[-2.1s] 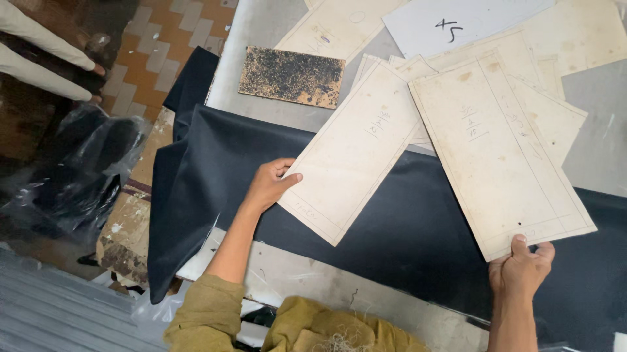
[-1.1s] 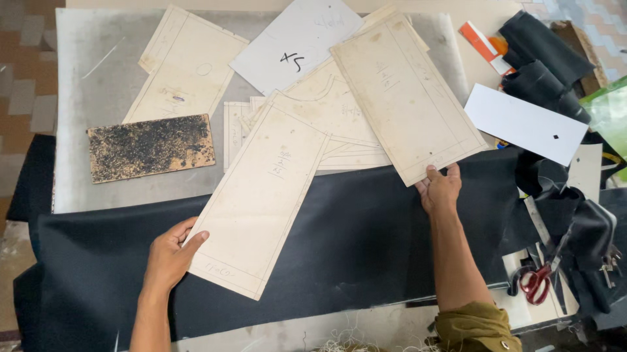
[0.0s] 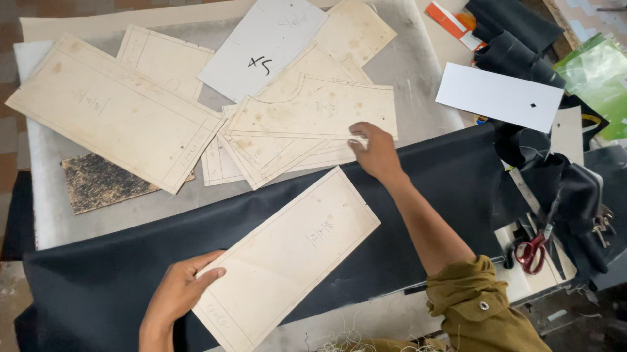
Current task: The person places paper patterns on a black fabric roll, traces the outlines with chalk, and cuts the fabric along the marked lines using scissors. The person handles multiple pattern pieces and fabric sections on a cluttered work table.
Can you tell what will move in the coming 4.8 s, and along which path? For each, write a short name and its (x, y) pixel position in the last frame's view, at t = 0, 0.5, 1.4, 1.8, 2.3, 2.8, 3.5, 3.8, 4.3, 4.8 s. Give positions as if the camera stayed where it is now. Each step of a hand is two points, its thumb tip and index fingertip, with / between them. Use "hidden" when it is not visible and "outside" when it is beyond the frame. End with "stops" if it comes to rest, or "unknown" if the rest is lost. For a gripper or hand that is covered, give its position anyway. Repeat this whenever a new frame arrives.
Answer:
long tapered cream paper pattern: (284, 262) (295, 238) (279, 227) (278, 231) (287, 228) (287, 234) (286, 229) (286, 229) (292, 221) (300, 259)
cream paper pattern with curved cutout: (318, 110) (309, 107) (376, 72) (405, 57) stops
cream paper pattern with oval mark: (266, 154) (266, 154) (266, 154) (266, 154) (266, 102) (261, 103) (252, 97) (254, 92) (388, 110) (397, 170)
curled black fabric scrap: (458, 271) (458, 271) (458, 271) (458, 271) (458, 271) (458, 271) (458, 271) (458, 271) (458, 271) (533, 324)
left hand: (223, 271)/(224, 254) (281, 255)/(267, 231) (258, 286)/(240, 275) (264, 283)/(244, 276) (268, 280)/(249, 275) (267, 285)/(250, 279) (264, 282)/(248, 276) (264, 282)/(248, 276) (280, 270)/(268, 260) (348, 270)/(330, 243)
right hand: (350, 142)/(351, 128) (368, 139)/(350, 102) (430, 89)/(424, 72) (339, 93)/(340, 83) (296, 90)/(321, 45) (300, 96)/(318, 58) (296, 91)/(315, 53) (302, 80)/(316, 57) (414, 183)/(412, 178) (472, 266)/(476, 252)

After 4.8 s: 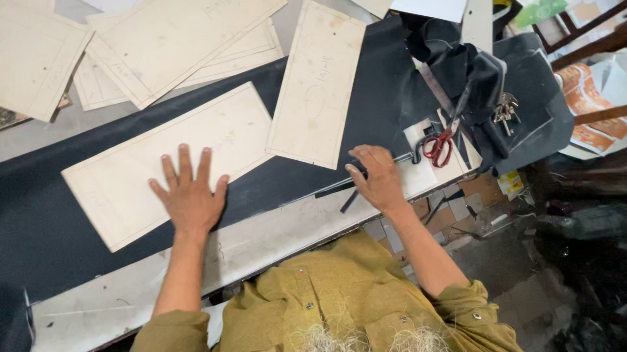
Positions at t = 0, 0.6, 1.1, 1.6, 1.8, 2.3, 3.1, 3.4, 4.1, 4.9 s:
long tapered cream paper pattern: (171, 164) (200, 207) (163, 171) (163, 171) (163, 171) (163, 171) (163, 171) (163, 171) (163, 171) (239, 188)
cream paper pattern with oval mark: (316, 84) (316, 84) (291, 95) (352, 102) stops
long black fabric sheet: (250, 186) (250, 186) (250, 186) (278, 170) (281, 183) (270, 206) (265, 201) (261, 200) (232, 209) (333, 198)
curled black fabric scrap: (350, 198) (457, 236) hidden hidden hidden hidden hidden hidden hidden hidden
left hand: (226, 176)/(206, 149) (310, 192)/(296, 166) (264, 192)/(244, 163) outside outside (17, 148)/outside outside (5, 144)/outside outside (331, 143)/(305, 114)
right hand: (348, 168)/(351, 152) (461, 204)/(471, 191) (409, 136)/(405, 124) (416, 173)/(410, 159) (399, 180)/(397, 167) (387, 207)/(385, 199) (383, 191)/(382, 182) (378, 184)/(376, 179) (364, 195)/(367, 176) (408, 86)/(417, 55)

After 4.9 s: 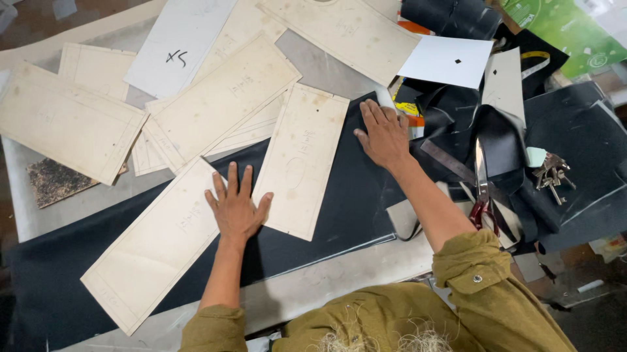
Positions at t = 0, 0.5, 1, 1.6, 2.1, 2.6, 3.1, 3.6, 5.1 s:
long tapered cream paper pattern: (159, 244) (138, 242) stops
cream paper pattern with oval mark: (301, 161) (299, 156) (281, 181) (286, 171) (300, 167) (292, 177) (293, 181) (296, 179) (287, 215)
long black fabric sheet: (265, 249) (246, 201) (244, 201) (220, 209) (220, 209) (220, 209) (219, 215) (217, 229) (227, 189)
left hand: (271, 195)/(249, 168) (295, 167)/(273, 144) (279, 185)/(265, 164) (327, 177)/(323, 143) (336, 179)/(339, 144) (326, 191)/(334, 157) (329, 190)/(335, 158) (330, 189)/(334, 156) (231, 235)/(230, 216)
right hand: (357, 135)/(364, 105) (361, 105)/(363, 99) (368, 95)/(372, 95) (330, 168)/(328, 135) (347, 171)/(351, 137) (384, 164)/(383, 136) (389, 162)/(388, 148) (393, 154)/(394, 152) (354, 213)/(351, 195)

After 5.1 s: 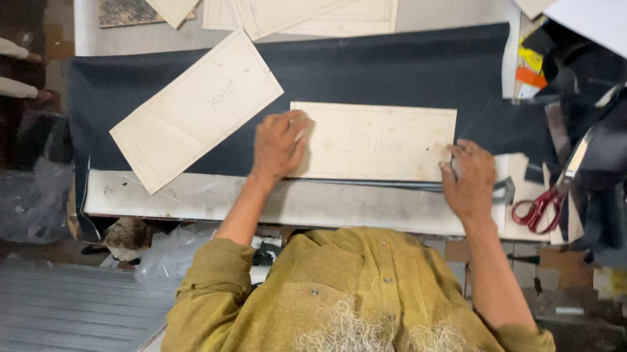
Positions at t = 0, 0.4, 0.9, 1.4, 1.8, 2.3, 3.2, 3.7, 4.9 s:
long tapered cream paper pattern: (196, 110) (189, 114) (201, 139) (204, 141) (209, 143) (215, 140) (209, 144) (211, 143) (173, 127)
cream paper pattern with oval mark: (370, 142) (370, 141) (378, 144) (373, 143) (357, 144) (358, 141) (347, 139) (352, 143) (331, 124)
left hand: (306, 141)/(312, 121) (266, 138)/(257, 110) (224, 178)/(232, 153) (230, 180)/(236, 154) (260, 163)/(262, 130) (260, 166)/(263, 131) (263, 165)/(265, 131) (260, 167)/(264, 134) (296, 157)/(306, 128)
right hand: (443, 167)/(451, 147) (439, 159)/(446, 146) (447, 163)/(453, 149) (437, 160)/(450, 146) (297, 158)/(307, 125) (298, 155)/(308, 123) (277, 157)/(285, 127) (279, 162)/(287, 130) (432, 194)/(440, 186)

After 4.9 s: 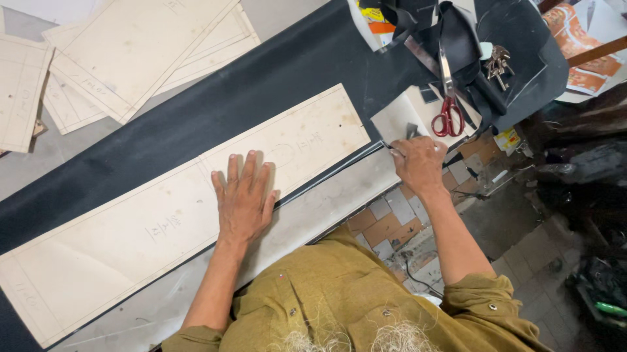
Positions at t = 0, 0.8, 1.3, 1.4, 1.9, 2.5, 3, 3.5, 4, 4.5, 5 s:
long tapered cream paper pattern: (110, 246) (110, 246) (110, 246) (110, 246) (110, 246) (110, 246) (110, 246) (158, 238) (141, 257) stops
cream paper pattern with oval mark: (286, 149) (314, 140) (315, 140) (314, 140) (316, 141) (317, 141) (317, 148) (310, 151) stops
pale blue tailor's chalk: (485, 51) (485, 51) (485, 51) (485, 51) (485, 51) (485, 51) (497, 60) (446, 93) (397, 126) (300, 203) (274, 216)
left hand: (273, 194)/(267, 164) (381, 130)/(379, 99) (381, 130)/(378, 102) (380, 130)/(376, 102) (380, 131)/(376, 105) (388, 132)/(377, 102) (392, 136)/(383, 100) (243, 171)/(239, 158) (259, 215)/(242, 185) (265, 224)/(250, 186) (251, 189)/(262, 161)
right hand: (394, 155)/(395, 146) (406, 136)/(415, 134) (408, 135)/(412, 127) (412, 131)/(413, 124) (413, 133)/(416, 129) (408, 136)/(414, 135) (529, 56)/(527, 34) (434, 103)/(432, 83) (396, 141)/(399, 124) (298, 220)/(288, 212) (278, 234)/(267, 236)

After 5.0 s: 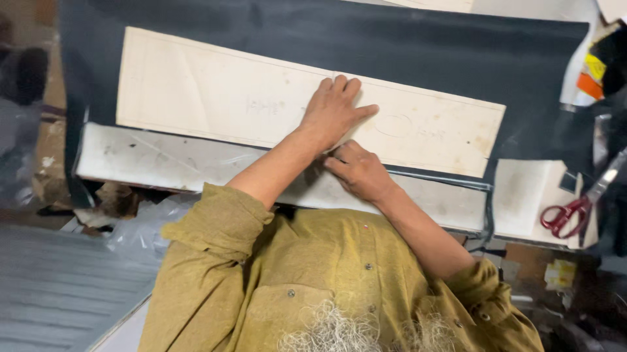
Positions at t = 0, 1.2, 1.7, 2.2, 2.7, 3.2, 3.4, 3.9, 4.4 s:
long tapered cream paper pattern: (220, 90) (220, 90) (220, 90) (220, 90) (220, 90) (220, 90) (219, 85) (222, 102) (227, 106)
pale blue tailor's chalk: (328, 156) (533, 117) (503, 202) (362, 66) (427, 91) (532, 132) (441, 154) (340, 106) hidden
left hand: (345, 117)/(375, 104) (446, 171)/(491, 140) (452, 177)/(491, 141) (462, 180)/(480, 147) (459, 175)/(481, 145) (437, 153)/(467, 124) (308, 115)/(318, 88) (297, 144)/(308, 107) (292, 147)/(303, 109)
right hand: (334, 170)/(325, 163) (526, 125)/(543, 109) (499, 207)/(509, 191) (378, 74)/(369, 62) (439, 107)/(431, 88) (534, 142)/(548, 118) (443, 136)/(444, 127) (318, 110)/(324, 95) (319, 115)/(322, 99)

